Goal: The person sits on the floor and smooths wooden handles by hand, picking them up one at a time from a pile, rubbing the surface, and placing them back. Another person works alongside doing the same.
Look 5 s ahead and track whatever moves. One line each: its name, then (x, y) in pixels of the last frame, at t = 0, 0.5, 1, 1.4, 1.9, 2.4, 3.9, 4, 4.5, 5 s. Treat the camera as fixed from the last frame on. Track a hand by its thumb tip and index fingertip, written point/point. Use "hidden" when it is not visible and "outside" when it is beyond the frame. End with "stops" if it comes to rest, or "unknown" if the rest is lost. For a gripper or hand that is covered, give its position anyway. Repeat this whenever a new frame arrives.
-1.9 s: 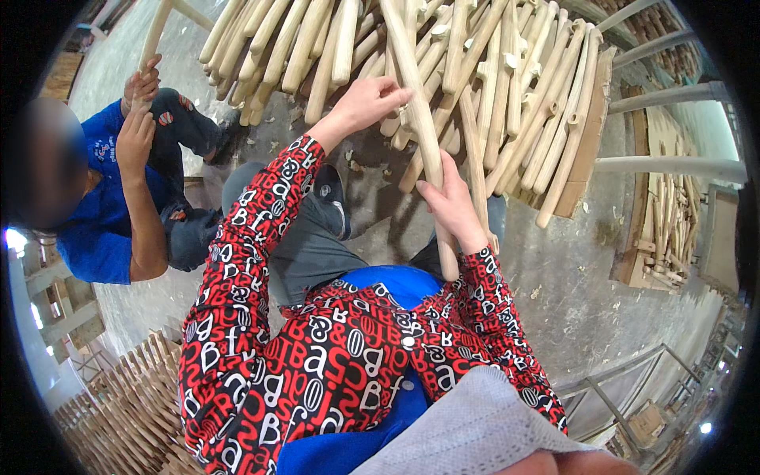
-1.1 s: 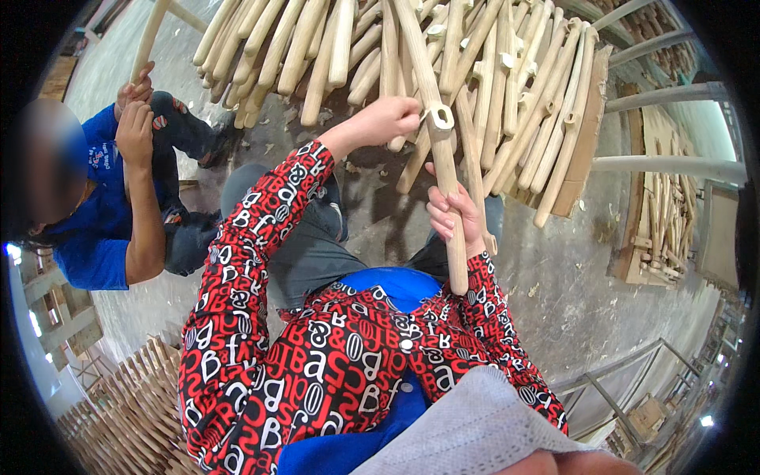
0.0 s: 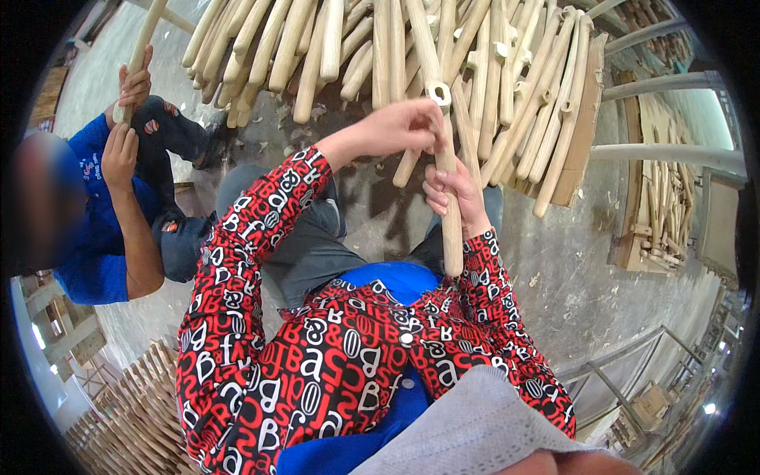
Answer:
curved wooden handle with socket: (436, 89) (433, 98) (435, 105) (460, 100) (450, 98) (435, 95) (446, 83) (447, 82) (451, 83) (445, 82)
small wad of masking tape: hidden hidden hidden hidden hidden hidden (416, 111) (417, 108) (424, 96) (421, 97)
left hand: (436, 139)/(441, 136) (425, 117)/(427, 107) (428, 123)/(427, 117) (396, 83)/(386, 84) (427, 101)/(439, 96) (425, 101)/(425, 94) (422, 86)/(422, 89) (423, 86)/(423, 87) (420, 85)/(425, 87) (415, 89)/(423, 91)
right hand: (441, 173)/(428, 150) (429, 182)/(426, 156) (434, 188)/(428, 163) (468, 171)/(446, 153) (466, 170)/(437, 152) (432, 171)/(417, 155) (415, 178)/(442, 146) (415, 177)/(442, 145) (419, 172)/(452, 141) (417, 174)/(449, 143)

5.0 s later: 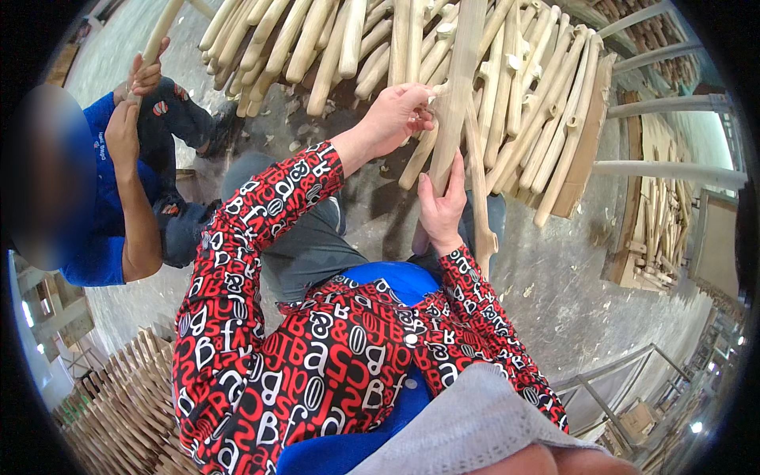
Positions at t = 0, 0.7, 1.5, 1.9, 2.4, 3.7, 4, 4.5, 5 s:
curved wooden handle with socket: (458, 88) (462, 88) (450, 89) (458, 82) (444, 81) (474, 74) (475, 74) (461, 82) (555, 104)
small wad of masking tape: (435, 101) (432, 102) (420, 101) (426, 100) hidden (429, 109) (430, 105) (432, 105) (409, 78)
left hand: (429, 92)/(437, 95) (427, 90)/(439, 94) (420, 96)/(433, 99) (425, 90)/(433, 88) (418, 94)/(414, 91) (438, 88)/(446, 95) (442, 89)/(450, 95) (433, 96)/(436, 101) (404, 60)/(416, 67)
right hand: (423, 176)/(458, 148) (428, 175)/(461, 146) (424, 174)/(455, 145) (428, 169)/(460, 141) (430, 168)/(458, 139) (430, 162)/(465, 134) (435, 158)/(473, 132) (431, 169)/(461, 136) (536, 152)/(553, 131)

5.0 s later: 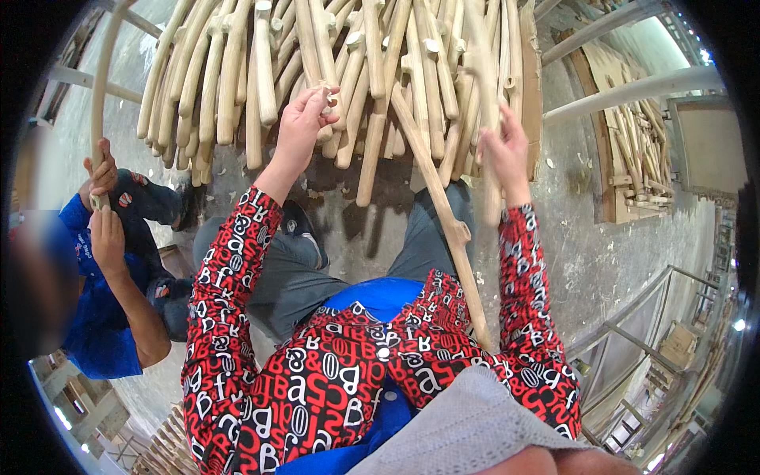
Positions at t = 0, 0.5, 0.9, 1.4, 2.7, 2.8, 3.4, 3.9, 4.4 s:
curved wooden handle with socket: (484, 74) (464, 72) hidden hidden hidden hidden hidden hidden hidden
small wad of masking tape: (329, 103) (341, 122) (350, 136) (368, 120) (367, 114) (355, 119) (402, 146) (383, 133) (390, 156)
left hand: (318, 88)/(333, 89) (331, 101)/(334, 111) (346, 123)/(347, 98) (364, 117)/(373, 120) (363, 105)/(370, 121) (358, 101)/(359, 122) (394, 147)/(396, 149) (378, 141)/(379, 144) (388, 156)/(398, 159)
right hand: (480, 129)/(492, 101) (449, 143)/(455, 131) (443, 156)/(463, 130) (435, 159)/(471, 130) (565, 143)/(540, 99) (547, 146)/(526, 109) (499, 149)/(498, 138) (461, 133)/(487, 135) (460, 113)/(456, 118)

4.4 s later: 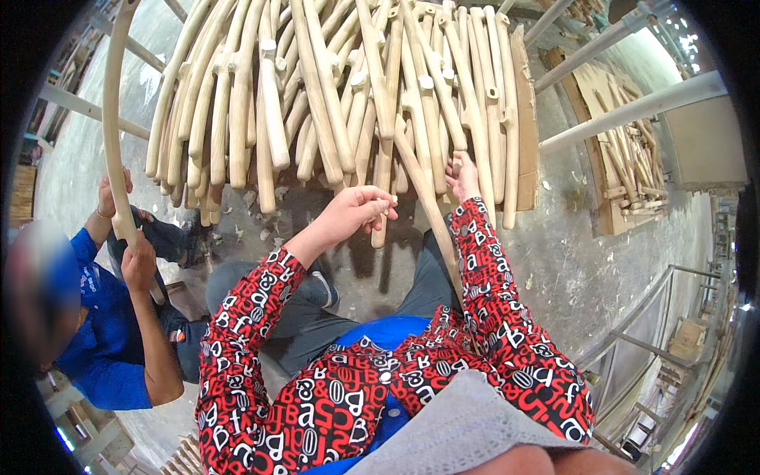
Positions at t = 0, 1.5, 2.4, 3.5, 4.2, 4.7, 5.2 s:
tan wooden handle with socket: (441, 232) (441, 232) (441, 232) hidden (463, 273) (495, 282) (500, 150)
pale wooden handle with taped socket: hidden hidden hidden hidden hidden (339, 61) (376, 78)
small wad of masking tape: (389, 202) (379, 188) hidden hidden hidden hidden hidden
left hand: (388, 202)/(397, 204) (383, 179)/(385, 189) (326, 136)/(332, 133) (378, 246)/(384, 233) (384, 227)/(372, 219) (320, 126)/(336, 131) (323, 165)/(321, 151)
right hand: (456, 148)/(451, 153) (418, 139)/(438, 112) (449, 165)/(459, 162) (432, 176)/(427, 179) (468, 320)/(474, 314) (513, 353)/(524, 342) (472, 160)/(481, 137)

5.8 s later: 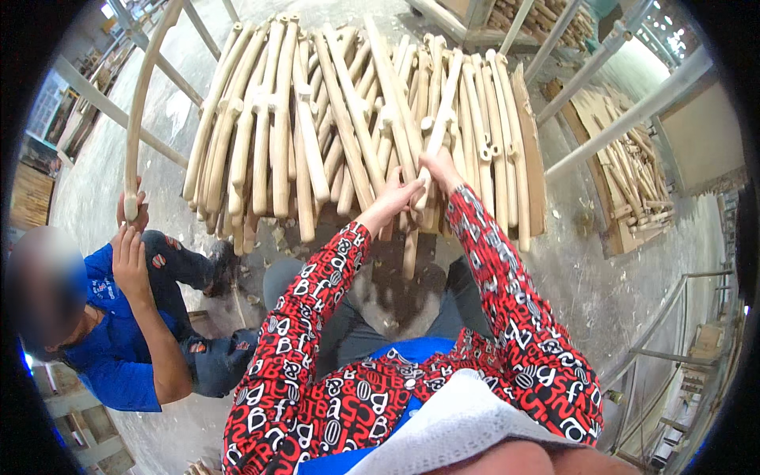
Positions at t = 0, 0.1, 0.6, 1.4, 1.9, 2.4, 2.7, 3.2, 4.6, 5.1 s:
wooden handle with taped socket: hidden hidden hidden hidden hidden (425, 124) (408, 134) (431, 134) (375, 194) (379, 186)
pale wooden handle with taped socket: (444, 115) (421, 117) (357, 99) hidden hidden hidden hidden hidden hidden hidden
pale wooden handle with taped socket: hidden hidden hidden (419, 120) (365, 96) (335, 114) (335, 114) (335, 114) hidden hidden
pair of wooden handles: (350, 116) (350, 116) (344, 110) (336, 102) (348, 92) (379, 127) (379, 127) (379, 127) hidden hidden
left hand: (426, 178)/(402, 167) (398, 161)/(391, 163) (331, 133)/(331, 121) (374, 135)/(366, 113) (354, 135)/(327, 110) (372, 182)/(361, 165) (405, 198)/(400, 177) (427, 185)/(411, 160) (360, 206)/(359, 197) (357, 189)/(353, 187)
right hand: (421, 156)/(423, 155) (396, 153)/(394, 150) (339, 147)/(356, 111) (418, 161)/(437, 144) (352, 132)/(357, 119) (452, 209)/(463, 197) (379, 216)/(383, 210) (414, 224)/(422, 206) (399, 277)/(400, 233) (398, 267)/(399, 225)

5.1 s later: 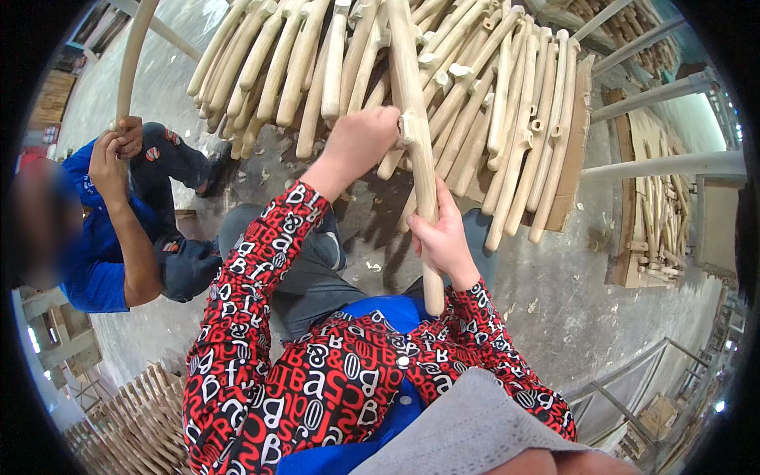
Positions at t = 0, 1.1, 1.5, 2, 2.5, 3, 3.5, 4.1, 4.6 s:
wooden handle with taped socket: (414, 125) (449, 121) (447, 124) (461, 103) (448, 111) (425, 123) (452, 125) (419, 127) (427, 123)
left hand: (387, 120)/(384, 116) (418, 128)/(422, 123) (421, 127)/(425, 130) (440, 205)/(433, 198) (414, 116)/(418, 136) (408, 143)/(408, 157) (378, 98)/(380, 101) (377, 74)/(377, 75) (401, 128)/(400, 121)
right hand: (408, 222)/(423, 175) (426, 215)/(455, 172) (427, 218)/(453, 174) (441, 199)/(463, 155) (430, 204)/(454, 161) (438, 209)/(457, 164) (441, 221)/(445, 178) (429, 235)/(431, 182) (433, 213)/(454, 166)

